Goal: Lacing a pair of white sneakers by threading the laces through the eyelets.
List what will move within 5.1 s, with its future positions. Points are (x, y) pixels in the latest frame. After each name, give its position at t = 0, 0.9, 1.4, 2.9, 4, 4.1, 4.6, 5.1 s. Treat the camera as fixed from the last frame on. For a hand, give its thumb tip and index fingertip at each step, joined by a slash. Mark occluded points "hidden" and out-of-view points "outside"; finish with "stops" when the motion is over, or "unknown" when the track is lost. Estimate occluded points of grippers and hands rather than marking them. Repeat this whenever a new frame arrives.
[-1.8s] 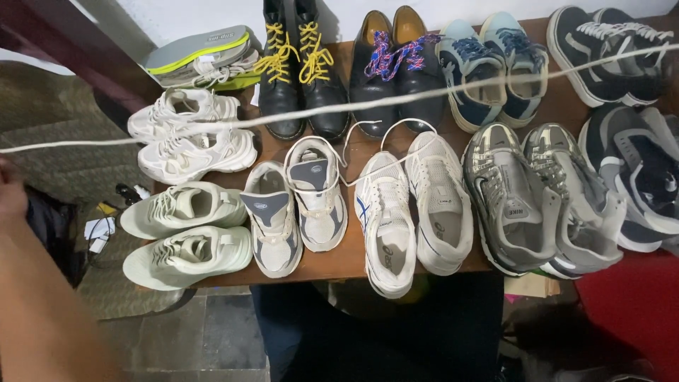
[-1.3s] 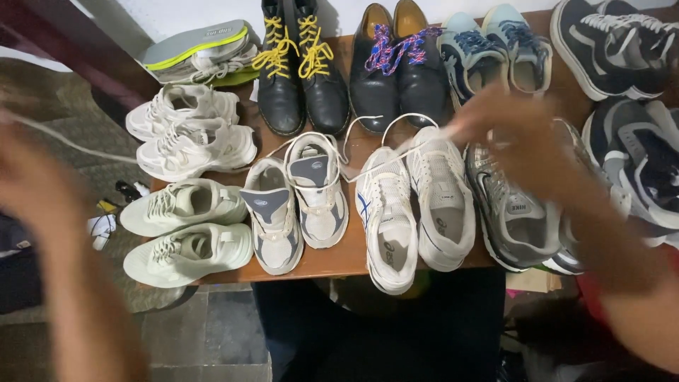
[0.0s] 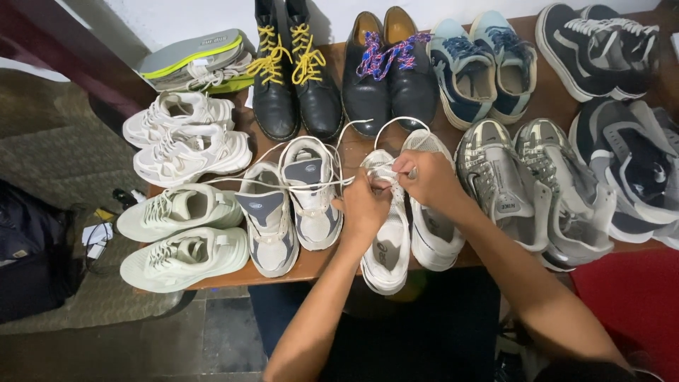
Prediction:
white shoelace: (308, 188) (309, 187) (313, 189) (237, 176) (298, 141) (309, 127) (425, 163) (441, 145)
left hand: (386, 191)/(377, 185) (390, 187)/(377, 184) (364, 227)/(356, 222) outside/(24, 167) (9, 142)/(20, 137) outside (225, 208)/(236, 198) (363, 192)/(365, 190)
right hand: (401, 174)/(396, 169) (396, 195)/(394, 176) (396, 190)/(398, 180) (391, 149)/(390, 157) (425, 95)/(422, 90) (443, 92)/(451, 82) (644, 17)/(655, 8) (483, 131)/(490, 130)

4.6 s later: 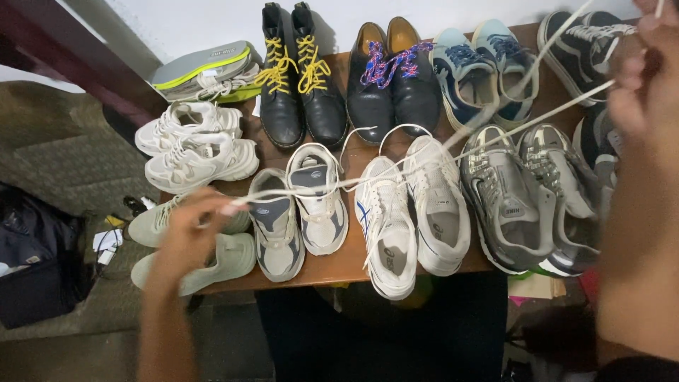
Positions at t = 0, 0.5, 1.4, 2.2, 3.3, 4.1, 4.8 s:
white shoelace: (424, 167) (441, 149) (450, 146) (449, 147) (451, 150) (455, 156) (410, 162)
left hand: (231, 212)/(241, 202) (365, 196)/(367, 194) (365, 186)/(364, 184) (365, 190)/(367, 190) (380, 202)/(368, 183) (367, 195)/(362, 194) (371, 174)/(389, 184)
right hand: (636, 23)/(647, 15) (482, 136)/(489, 134) (383, 199)/(378, 193) (380, 199)/(377, 194) (389, 198)/(383, 200) (427, 188)/(427, 203) (407, 148)/(408, 154)

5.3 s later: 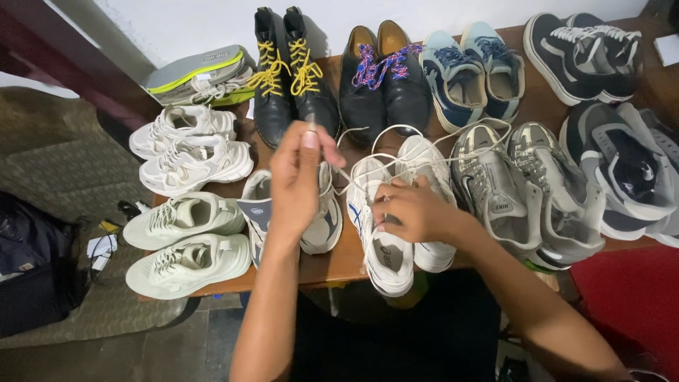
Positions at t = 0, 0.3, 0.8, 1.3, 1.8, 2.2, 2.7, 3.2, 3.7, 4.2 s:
white shoelace: (387, 162) (384, 165) (390, 170) (390, 170) (394, 176) (391, 187) (394, 182) (409, 175) (405, 177) (409, 188)
left hand: (308, 134)/(333, 147) (297, 152)/(325, 157) (367, 193)/(368, 188) (390, 196)/(373, 187) (393, 215)/(392, 184) (398, 213)/(396, 182) (402, 217)/(398, 170) (401, 202)/(390, 162) (402, 201)/(378, 142) (397, 200)/(374, 150)
right hand: (383, 224)/(385, 224) (391, 189)/(387, 201) (386, 191)/(380, 180) (389, 193)/(388, 189) (398, 182)/(396, 180) (397, 167)/(396, 167) (405, 164)/(403, 164) (445, 160)/(443, 160) (429, 180)/(430, 179) (451, 187)/(458, 184)

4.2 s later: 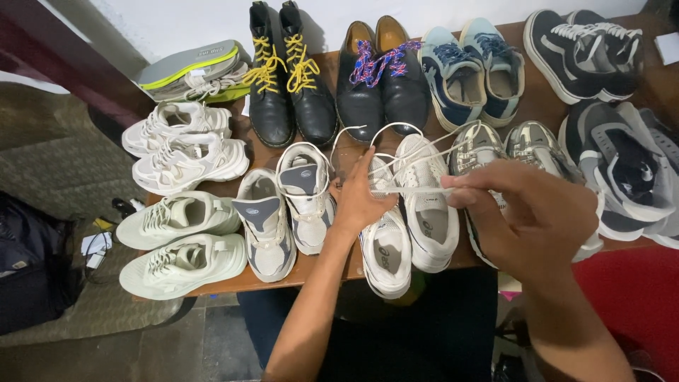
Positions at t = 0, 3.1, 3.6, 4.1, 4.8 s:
white shoelace: (408, 190) hidden hidden (451, 213) (389, 211)
left hand: (395, 198)/(372, 147) (360, 171)/(366, 166) (382, 183)/(407, 177) (382, 209)/(386, 201) (383, 217)/(389, 213)

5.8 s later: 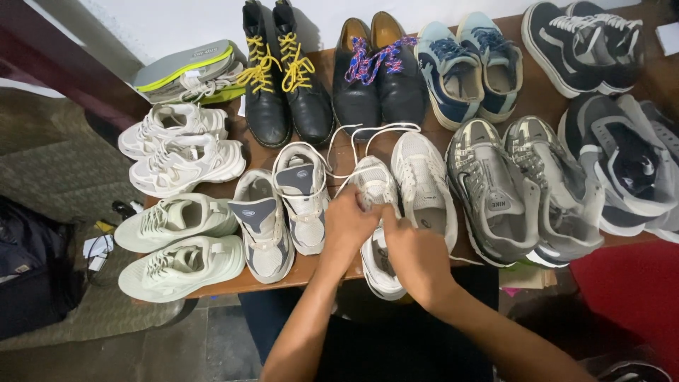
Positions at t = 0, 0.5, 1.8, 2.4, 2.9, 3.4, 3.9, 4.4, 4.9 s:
white shoelace: (380, 207) (385, 210) (389, 213) (391, 227) (396, 236) (395, 237) (393, 153) (384, 153) (383, 149)
left hand: (376, 207)/(363, 208) (374, 205)/(391, 187) (372, 203)/(387, 171) (377, 201)/(385, 170) (377, 201)/(386, 171) (380, 201)/(385, 170) (377, 200)/(395, 187) (384, 158)/(390, 162) (349, 139)/(357, 142)
right hand: (400, 232)/(393, 220) (404, 229)/(401, 227) (397, 237)/(411, 250) (407, 270)/(420, 285) (415, 293)/(428, 313) (423, 298)/(432, 313) (408, 71)/(428, 76) (381, 185)/(391, 188) (386, 170)/(392, 184)

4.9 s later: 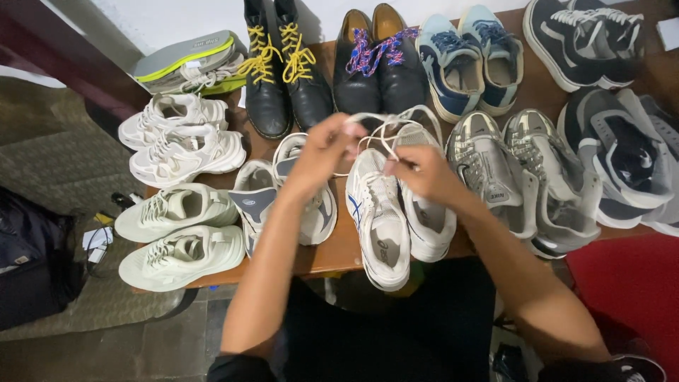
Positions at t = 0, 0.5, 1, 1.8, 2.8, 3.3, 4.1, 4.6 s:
white shoelace: (384, 143) (379, 185) (376, 184) (377, 189) (346, 166) (349, 173) (359, 167) (360, 165)
left hand: (351, 132)/(359, 136) (186, 179)/(184, 178) (375, 205)/(367, 187) (361, 193)/(364, 194) (285, 100)/(283, 80) (313, 136)/(301, 121) (382, 204)/(380, 194) (381, 197)/(382, 192)
right hand: (387, 165)/(392, 179) (543, 137)/(563, 136) (388, 188)/(393, 186) (400, 193)/(398, 193) (488, 116)/(500, 148) (413, 156)/(407, 160) (391, 181)/(389, 170) (392, 182)/(395, 176)

